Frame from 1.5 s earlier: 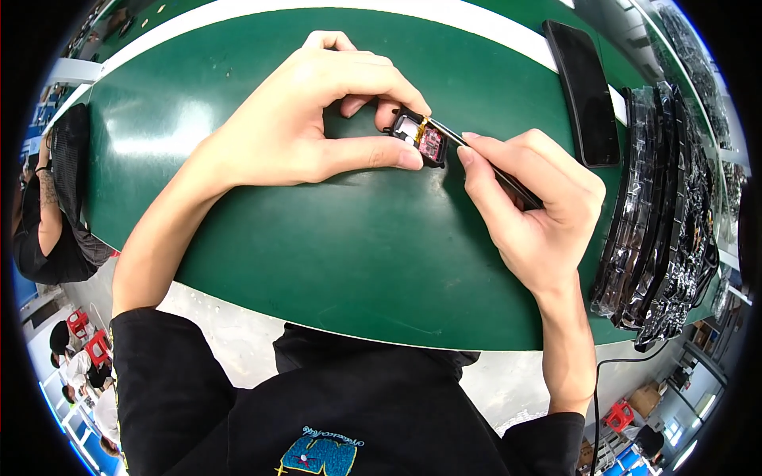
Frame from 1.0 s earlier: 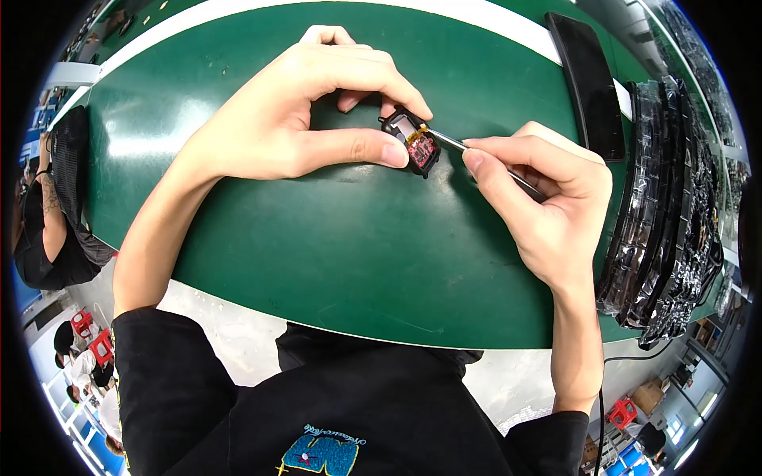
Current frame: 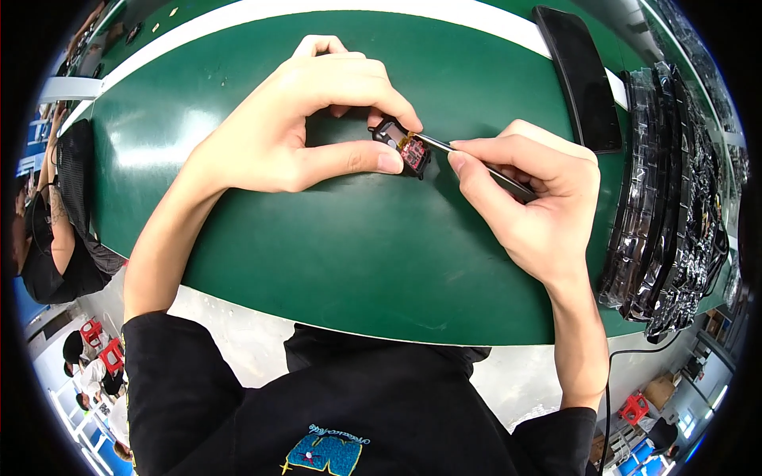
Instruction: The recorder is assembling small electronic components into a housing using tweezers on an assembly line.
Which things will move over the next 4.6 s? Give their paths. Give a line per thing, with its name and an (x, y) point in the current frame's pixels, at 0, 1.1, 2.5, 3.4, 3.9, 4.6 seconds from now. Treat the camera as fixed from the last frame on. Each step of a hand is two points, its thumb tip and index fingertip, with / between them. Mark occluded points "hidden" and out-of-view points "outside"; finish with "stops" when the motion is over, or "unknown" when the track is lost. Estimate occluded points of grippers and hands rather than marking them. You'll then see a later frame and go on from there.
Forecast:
metal tweezers: (474, 163) (471, 92) (483, 122) (499, 115) (495, 115) (503, 115)
black watch housing with red circuit board: (402, 146) (352, 47) (716, 247) (716, 247) (716, 247) hidden
black watch housing with red circuit board: hidden hidden hidden outside outside (389, 101)
left hand: (373, 169)/(403, 131) (344, 73)/(342, 34) (662, 77)/(681, 71) outside outside (367, 150)/(398, 57)
right hand: (461, 158)/(459, 152) (471, 92)/(467, 96) (479, 120)/(477, 109) (499, 118)/(498, 114) (493, 118)/(491, 111) (504, 123)/(501, 115)

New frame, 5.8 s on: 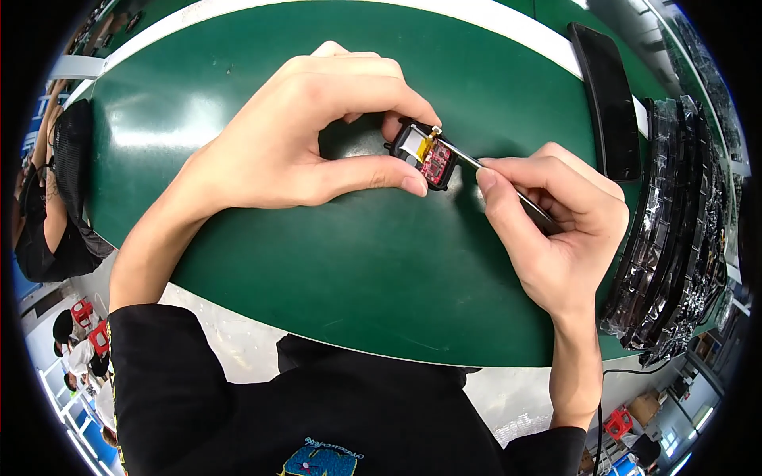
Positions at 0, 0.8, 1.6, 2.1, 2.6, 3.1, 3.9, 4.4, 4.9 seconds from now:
metal tweezers: (494, 178) (494, 174) (487, 180) (489, 183) (489, 185) (534, 152) (515, 138) (504, 130) (511, 147)
black watch housing with red circuit board: (424, 154) (428, 146) (414, 160) (414, 161) (411, 162) (414, 157) (715, 307) (704, 301) (704, 301)
left hand: (398, 193)/(429, 128) (400, 186)/(423, 118) (380, 198)/(420, 131) (388, 199)/(421, 141) (387, 201)/(420, 141) (385, 197)/(428, 130) (699, 322)/(717, 293) (707, 247)/(725, 239) outside
right hand: (493, 178)/(490, 171) (488, 174)/(488, 147) (483, 180)/(480, 164) (482, 183)/(477, 166) (479, 185)/(475, 172) (521, 147)/(521, 140) (505, 123)/(501, 116) (498, 131)/(492, 132) (502, 141)/(502, 127)

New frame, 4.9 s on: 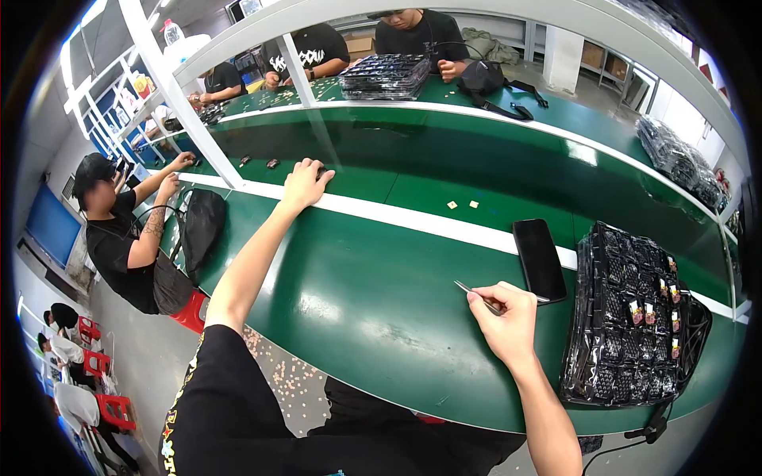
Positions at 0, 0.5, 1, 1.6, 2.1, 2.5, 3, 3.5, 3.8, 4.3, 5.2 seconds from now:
metal tweezers: (479, 299) (488, 287) (481, 296) (466, 314) (467, 313) (466, 310) (469, 307) (466, 308) (466, 311) (464, 313) (468, 306)
black watch housing with red circuit board: (323, 173) (413, 267) (431, 284) (433, 299) (432, 297) (434, 296) (437, 294) (433, 294) (429, 296) stops
left hand: (335, 173)/(325, 165) (418, 292)/(446, 255) (424, 309)/(444, 277) (419, 320)/(438, 292) (420, 320)/(439, 291) (418, 316)/(440, 290) (419, 309)/(439, 284) (420, 309)/(437, 286) (417, 312)/(437, 290) (414, 319)/(434, 295) (413, 320)/(436, 293)
right hand: (473, 296)/(474, 290) (488, 287)/(486, 286) (479, 299)/(478, 294) (463, 315)/(464, 311) (462, 311)/(463, 308) (461, 309)/(460, 306) (463, 306)/(464, 301) (463, 307)/(461, 298) (461, 310)/(459, 304) (460, 314)/(458, 308) (464, 308)/(463, 306)

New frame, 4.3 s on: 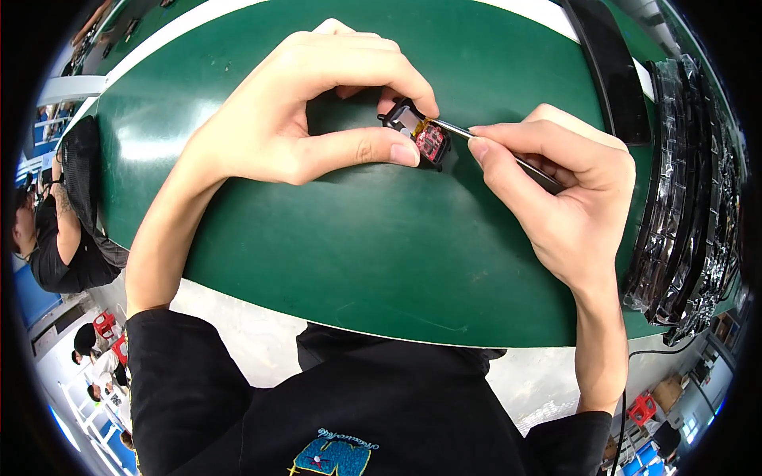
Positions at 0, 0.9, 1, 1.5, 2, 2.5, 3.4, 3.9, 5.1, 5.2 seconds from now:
metal tweezers: (494, 149) (503, 135) (507, 132) (491, 97) (514, 99) (534, 102) (550, 91) (540, 102) (498, 143) (499, 139)
black watch housing with red circuit board: (417, 133) (415, 132) (418, 132) (406, 47) (737, 263) (739, 267) hidden hidden hidden hidden
black watch housing with red circuit board: hidden hidden hidden hidden hidden hidden (394, 70) (410, 88) (423, 124) (423, 122)
left hand: (390, 170)/(423, 113) (387, 168)/(426, 106) (389, 167)/(428, 102) (401, 96)/(399, 17) (721, 254)/(736, 239) unknown
right hand: (487, 150)/(480, 137) (496, 140)/(494, 133) (498, 135)/(496, 128) (489, 96)/(486, 87) (515, 79)/(513, 76) (530, 103)/(521, 93) (550, 93)/(541, 84) (537, 111)/(534, 94) (490, 146)/(486, 134) (493, 144)/(491, 124)

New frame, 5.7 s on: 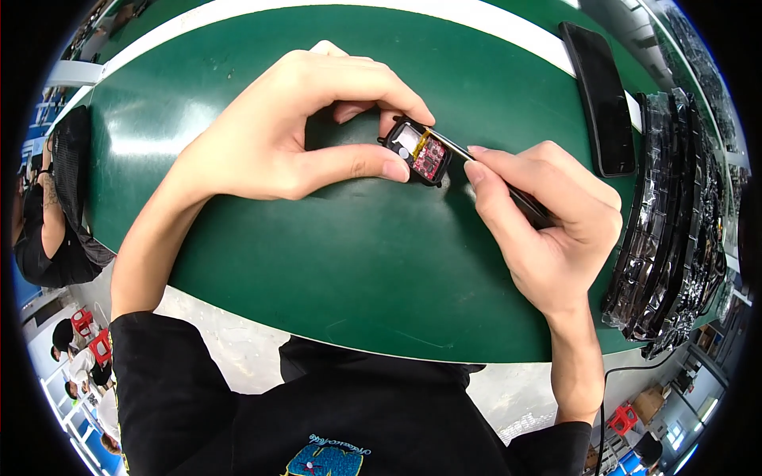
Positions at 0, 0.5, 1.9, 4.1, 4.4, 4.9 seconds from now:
metal tweezers: (486, 170) (485, 177) (507, 153) (514, 142) (531, 131) (518, 147)
black watch housing with red circuit board: (418, 151) (412, 158) (399, 155) (722, 186) stops
black watch housing with red circuit board: hidden hidden hidden outside (412, 128) (421, 138)
left hand: (381, 187)/(418, 125) (374, 188)/(419, 132) (382, 185)/(415, 126) outside (390, 160)/(454, 80) (388, 169)/(430, 108)
right hand: (480, 171)/(483, 154) (480, 179)/(472, 163) (498, 146)/(498, 134) (502, 138)/(500, 128) (527, 131)/(521, 121) (517, 152)/(514, 141)

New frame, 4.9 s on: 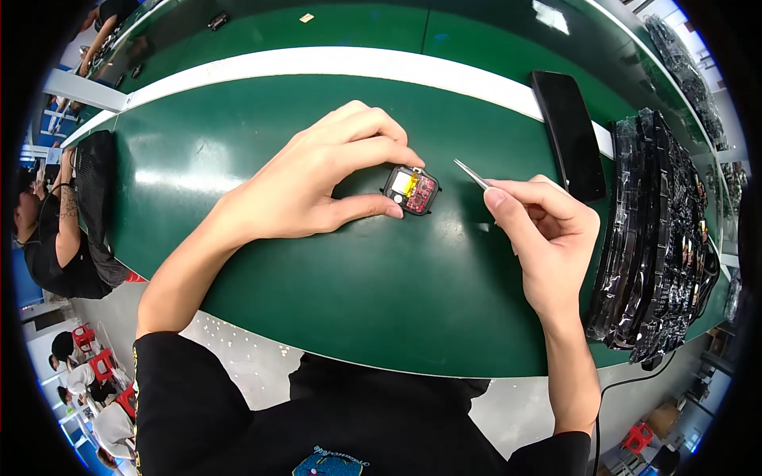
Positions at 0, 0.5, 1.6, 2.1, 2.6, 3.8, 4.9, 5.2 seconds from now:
metal tweezers: (491, 190) (469, 216) (470, 213) (466, 219) (466, 222) hidden (468, 182) (484, 186)
black watch housing with red circuit board: (411, 189) (415, 202) (407, 202) (407, 208) (406, 208) (697, 318) (692, 332) (692, 332)
black watch housing with red circuit board: hidden hidden hidden hidden hidden outside (341, 1) (338, 3)
left hand: (385, 215)/(418, 164) (390, 231)/(418, 179) (377, 229)/(406, 176) (385, 237)/(409, 183) (385, 238)/(408, 191) (679, 328)/(699, 298) (338, 4)/outside (356, 13)/outside
right hand: (489, 195)/(487, 186) (466, 215)/(467, 212) (465, 214)/(460, 201) (459, 220)/(455, 207) (459, 223)/(456, 211) (456, 163)/(454, 156) (465, 185)/(460, 179) (476, 187)/(474, 178)

